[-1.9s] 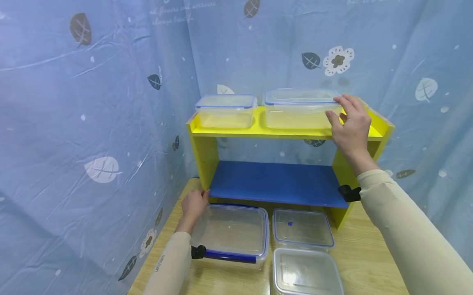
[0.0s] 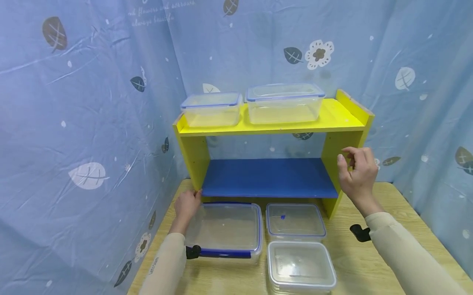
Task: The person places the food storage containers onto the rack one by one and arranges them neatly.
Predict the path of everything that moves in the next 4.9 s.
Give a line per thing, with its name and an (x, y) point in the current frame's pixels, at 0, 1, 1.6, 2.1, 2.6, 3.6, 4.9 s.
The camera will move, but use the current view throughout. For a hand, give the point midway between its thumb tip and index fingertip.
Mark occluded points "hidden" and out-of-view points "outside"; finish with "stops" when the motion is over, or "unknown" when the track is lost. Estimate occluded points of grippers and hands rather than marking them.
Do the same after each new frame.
right hand: (345, 152) (316, 205) (322, 209) (318, 215) (318, 210) (323, 208) (329, 204)

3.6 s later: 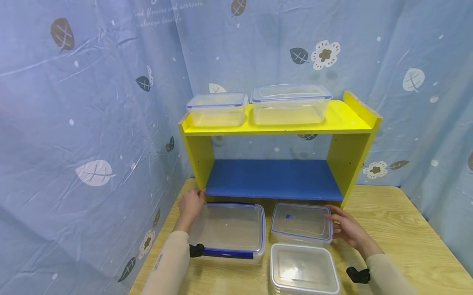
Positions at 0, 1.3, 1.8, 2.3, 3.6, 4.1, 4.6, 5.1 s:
shallow clear container with blue valve dot: (302, 224) (306, 222) (298, 202) (293, 189) (275, 183) (260, 179) (251, 176) (245, 173)
right hand: (327, 210) (333, 207) (330, 195) (327, 189) (287, 197) (270, 198) (260, 195) (253, 192)

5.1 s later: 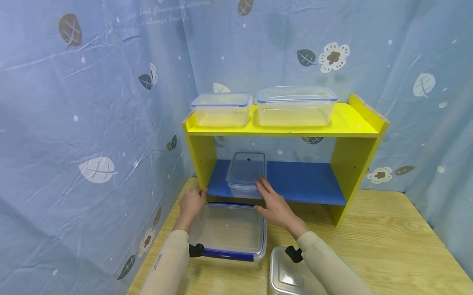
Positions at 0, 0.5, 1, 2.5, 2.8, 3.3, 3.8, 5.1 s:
shallow clear container with blue valve dot: (247, 174) (237, 172) (232, 171) (227, 169) stops
clear container with white lid rim: (294, 275) (294, 275) (294, 275) (294, 275) (294, 275) (294, 275) (294, 275) (307, 261)
right hand: (255, 194) (246, 192) (240, 188) (245, 183) (260, 190) (273, 207) (291, 243) (318, 254)

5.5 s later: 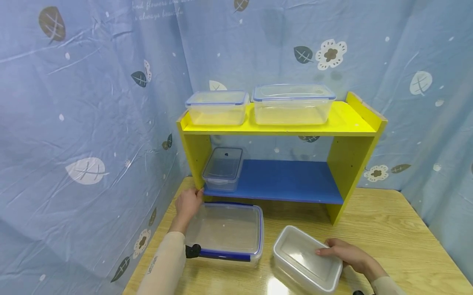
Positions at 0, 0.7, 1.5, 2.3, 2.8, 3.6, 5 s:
clear container with white lid rim: (307, 261) (309, 261) (311, 262) (305, 258) (300, 247) (291, 228) (274, 200)

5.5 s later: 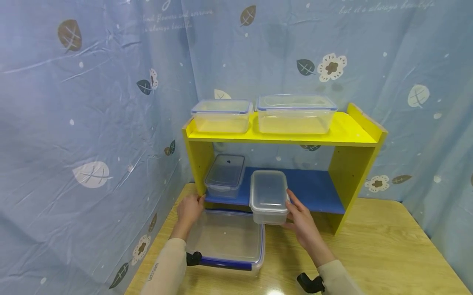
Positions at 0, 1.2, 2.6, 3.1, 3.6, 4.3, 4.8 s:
clear container with white lid rim: (269, 196) (266, 190) (260, 176) stops
right hand: (290, 196) (278, 214) (268, 198) (273, 198) (273, 209) (261, 223) (267, 227)

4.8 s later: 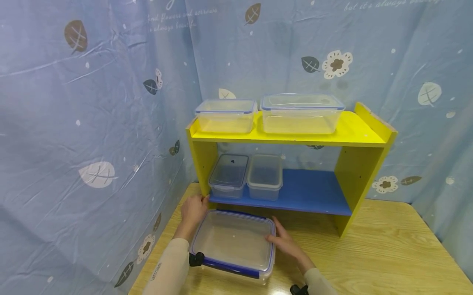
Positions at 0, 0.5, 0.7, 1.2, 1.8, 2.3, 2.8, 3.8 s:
large clear container with dark blue clips: (234, 243) (243, 247) (248, 250) (254, 253) (260, 257) (260, 260) (261, 260) (264, 263)
right hand: (271, 228) (278, 237) (281, 241) (290, 248) (297, 247) (297, 257) (298, 258) (305, 267)

